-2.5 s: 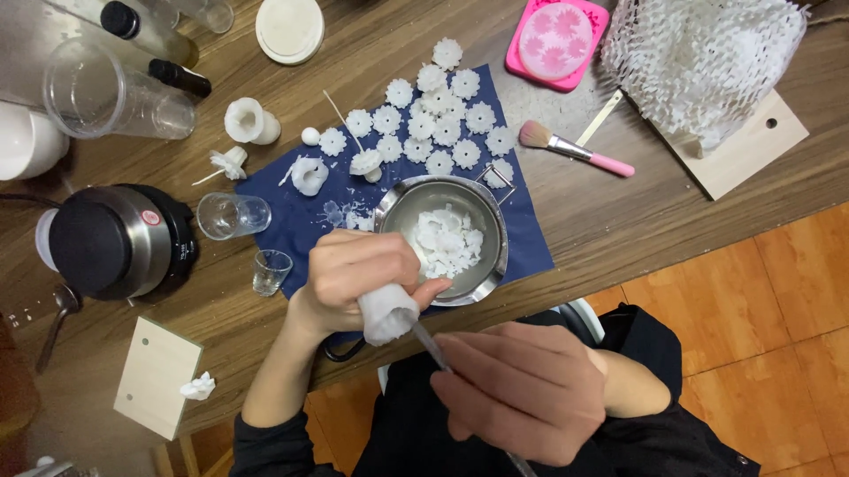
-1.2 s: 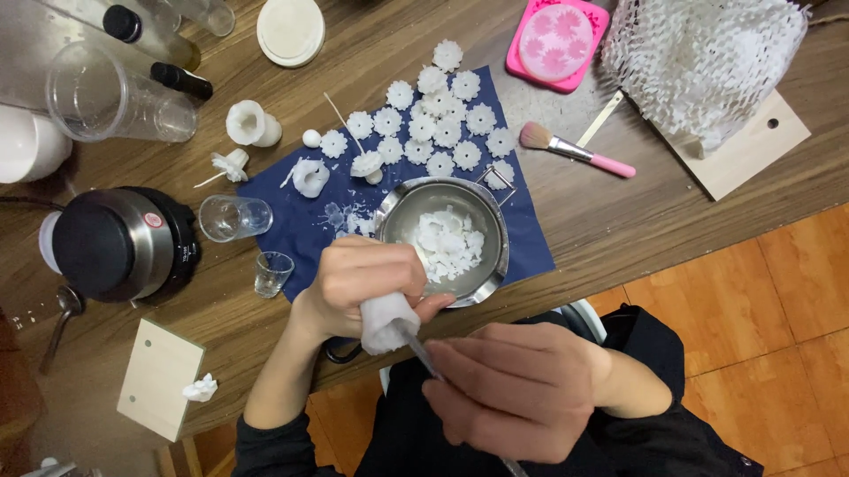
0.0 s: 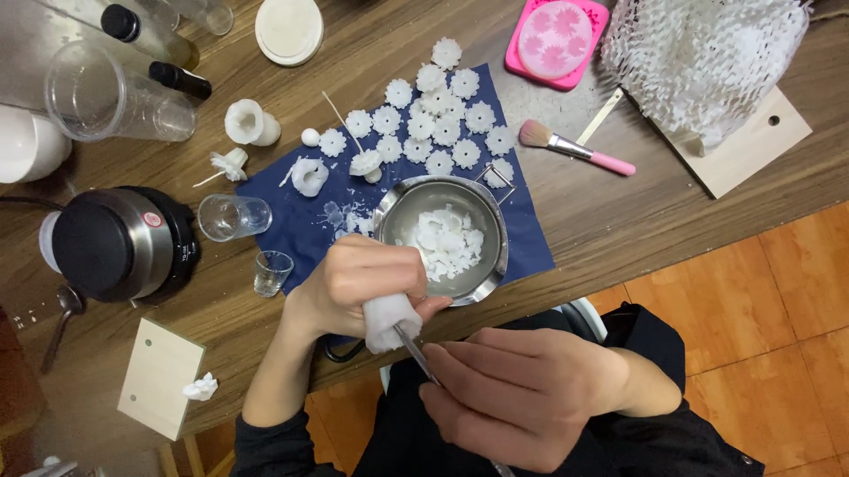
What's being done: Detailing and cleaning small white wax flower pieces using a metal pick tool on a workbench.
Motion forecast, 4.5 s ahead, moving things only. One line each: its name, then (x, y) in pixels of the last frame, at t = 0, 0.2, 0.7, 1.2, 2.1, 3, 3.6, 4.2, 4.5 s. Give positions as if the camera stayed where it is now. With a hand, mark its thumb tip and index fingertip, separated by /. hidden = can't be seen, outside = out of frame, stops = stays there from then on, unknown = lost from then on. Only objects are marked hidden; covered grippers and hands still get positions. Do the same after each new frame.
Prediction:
hollow white wax cylinder: (390, 322) (386, 312) (379, 270) (375, 278) (368, 279) (379, 271) (390, 263) (390, 275) (384, 282)
double-ended metal sculpting tool: (459, 408) (465, 402) (465, 379) (463, 388) (435, 386) (442, 379) (436, 380) (459, 386) (451, 383)
left hand: (446, 297)/(404, 302) (443, 304)/(411, 300) (432, 256)/(410, 244) (436, 250)/(403, 260) (431, 243)/(395, 261) (432, 235)/(395, 259) (433, 227)/(399, 249) (436, 242)/(409, 240) (423, 243)/(395, 262)
right hand: (426, 401)/(431, 388) (436, 402)/(442, 387) (427, 360)/(423, 324) (429, 375)/(421, 336) (403, 372)/(401, 353) (413, 369)/(417, 349) (410, 361)/(410, 334) (430, 373)/(423, 343) (422, 353)/(423, 344)

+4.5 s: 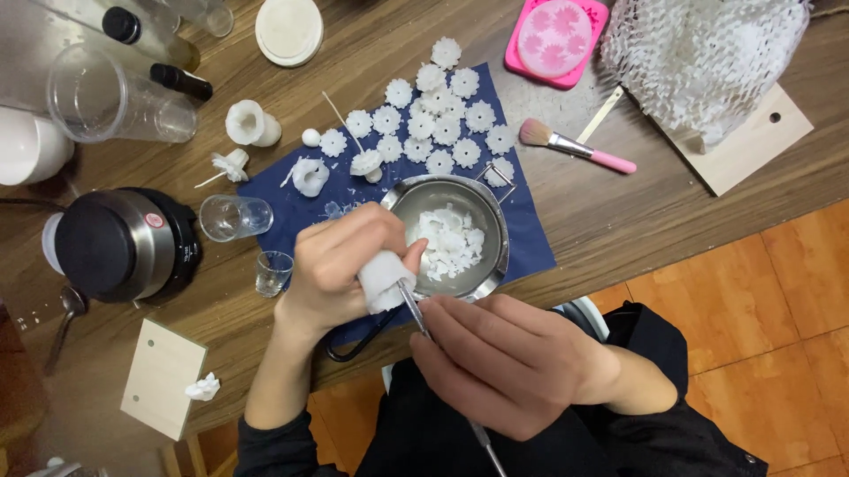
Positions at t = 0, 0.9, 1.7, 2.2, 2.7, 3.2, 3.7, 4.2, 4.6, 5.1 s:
double-ended metal sculpting tool: (452, 382) (444, 386) (434, 383) (452, 388) (440, 386) (448, 391) (454, 383) (443, 376) (446, 390) (437, 386)
left hand: (424, 242)/(396, 261) (422, 222)/(389, 248) (432, 237)/(399, 258) (436, 243)/(405, 241) (433, 252)/(397, 263) (430, 236)/(399, 259) (436, 256)/(423, 233) (435, 253)/(400, 262) (437, 242)/(402, 264) (438, 243)/(400, 260)
right hand: (423, 352)/(424, 342) (414, 382)/(416, 350) (416, 377)/(418, 340) (428, 370)/(430, 358) (426, 384)/(431, 360) (431, 383)/(438, 362) (440, 373)/(439, 363) (430, 385)/(436, 358) (440, 378)/(445, 372) (431, 401)/(434, 364)

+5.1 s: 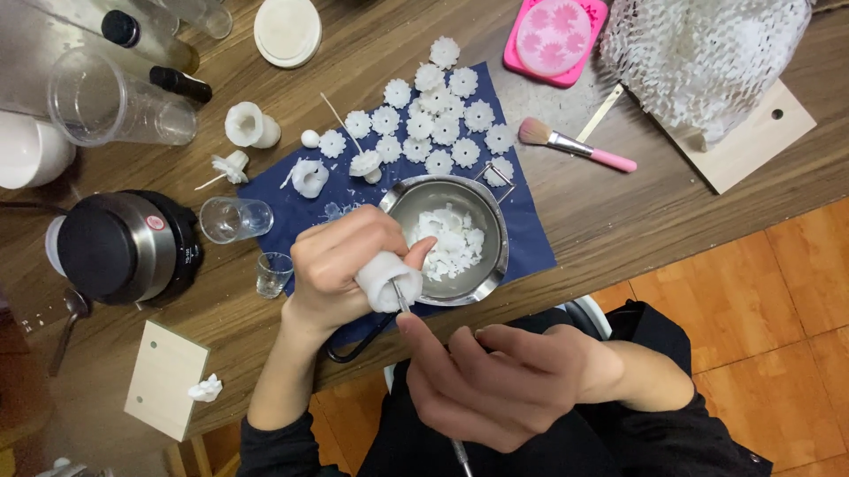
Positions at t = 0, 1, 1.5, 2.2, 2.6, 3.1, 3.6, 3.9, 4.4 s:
hollow white wax cylinder: (389, 282) (391, 289) (388, 299) (387, 286) (398, 283) (396, 298) (391, 300) (384, 292) (386, 286)
double-ended metal sculpting tool: (435, 387) (446, 384) (450, 402) (444, 392) (460, 387) (474, 388) (474, 401) (458, 397) (440, 390)
left hand: (436, 244)/(398, 261) (434, 259)/(403, 267) (429, 244)/(399, 263) (431, 255)/(401, 250) (418, 270)/(428, 256) (443, 279)/(413, 278) (441, 262)/(408, 264) (436, 275)/(408, 260) (434, 242)/(413, 251)
right hand: (428, 402)/(432, 365) (436, 397)/(441, 364) (446, 389)/(440, 376) (429, 396)/(441, 374) (437, 379)/(446, 374) (463, 368)/(467, 374) (454, 363)/(449, 381) (456, 388)/(447, 376) (456, 361)/(427, 374)

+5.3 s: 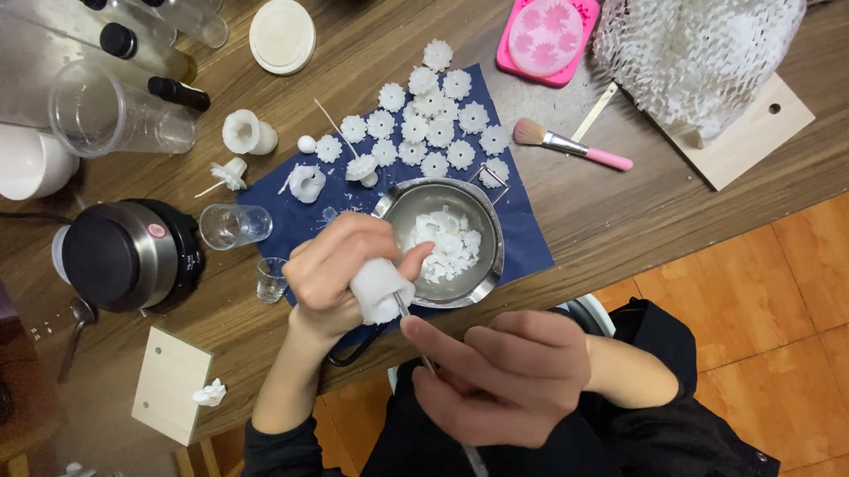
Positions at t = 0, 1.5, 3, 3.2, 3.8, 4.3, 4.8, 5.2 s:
hollow white wax cylinder: (381, 290) (369, 301) (379, 290) (380, 291) (415, 254) (426, 246) (421, 237) (365, 248)
double-ended metal sculpting tool: (442, 391) (432, 393) (562, 333) (569, 337) (573, 330) (573, 327) (575, 331) (597, 320)
left hand: (432, 250)/(400, 256) (422, 253)/(391, 271) (440, 290)/(435, 269) (433, 283)/(431, 275) (407, 262)/(403, 223) (449, 260)/(425, 233) (429, 253)/(422, 220) (386, 287)/(388, 231)
right hand: (463, 356)/(429, 376) (438, 386)/(433, 383) (544, 334)/(557, 333) (548, 330)/(564, 338) (556, 334)/(570, 328) (558, 333)/(570, 322) (561, 335)/(567, 319) (591, 329)/(591, 311)

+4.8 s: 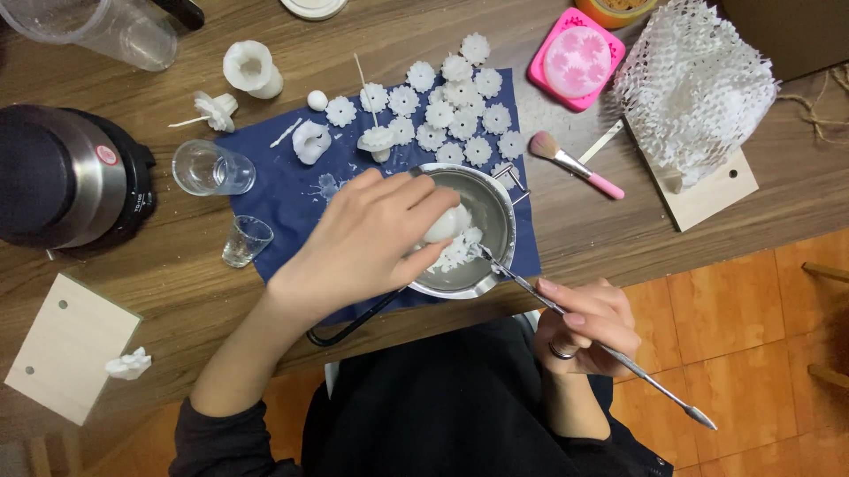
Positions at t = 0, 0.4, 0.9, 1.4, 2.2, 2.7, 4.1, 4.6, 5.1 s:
hollow white wax cylinder: (444, 223) (413, 220) (427, 283) (430, 278) (430, 280) (433, 280) (439, 287) (443, 284) (438, 278)
double-ended metal sculpting tool: (590, 334) (612, 326) (537, 383) (491, 379) (494, 376) (487, 376) (552, 382) (589, 376) (562, 375)
left hand: (449, 241)/(450, 206) (425, 266)/(444, 208) (468, 291)/(451, 270) (473, 260)/(441, 260) (481, 271)/(442, 267) (484, 273)/(446, 266) (483, 256)/(434, 261) (483, 254)/(435, 258) (486, 267)/(422, 256)
right hand: (580, 336)/(580, 322) (608, 333)/(603, 317) (527, 399)/(531, 396) (478, 353)/(471, 364) (473, 345)/(477, 356) (476, 352)/(471, 357) (530, 362)/(494, 340) (567, 349)/(541, 357) (550, 362)/(510, 346)

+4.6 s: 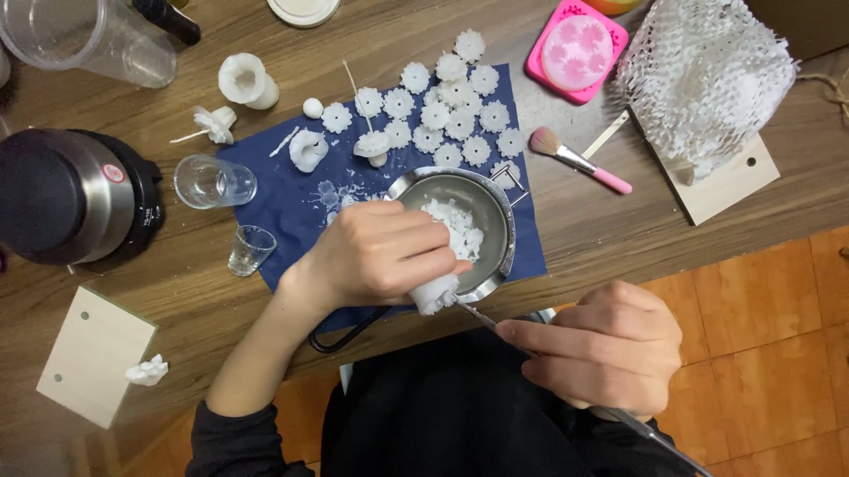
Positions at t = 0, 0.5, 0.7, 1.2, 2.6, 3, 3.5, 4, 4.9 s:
hollow white wax cylinder: (434, 291) (428, 286) (428, 275) (418, 262) (403, 262) (401, 260) (417, 265) (420, 279) (420, 251)
double-ended metal sculpting tool: (580, 387) (552, 386) (567, 387) (571, 357) (534, 334) (552, 343) (570, 340) (565, 354) (592, 344)
left hand: (474, 260)/(426, 265) (476, 274)/(413, 263) (475, 264)/(417, 250) (455, 231)/(406, 237) (446, 222)/(400, 235) (443, 211)/(393, 229) (448, 252)/(411, 240) (460, 244)/(429, 253) (468, 243)/(435, 236)
right hand: (555, 360)/(532, 367) (538, 373)/(501, 355) (549, 371)/(521, 360) (530, 327)/(509, 339) (496, 300)/(473, 311) (519, 333)/(484, 326) (529, 326)/(496, 313) (525, 338)/(502, 329) (554, 322)/(545, 309)

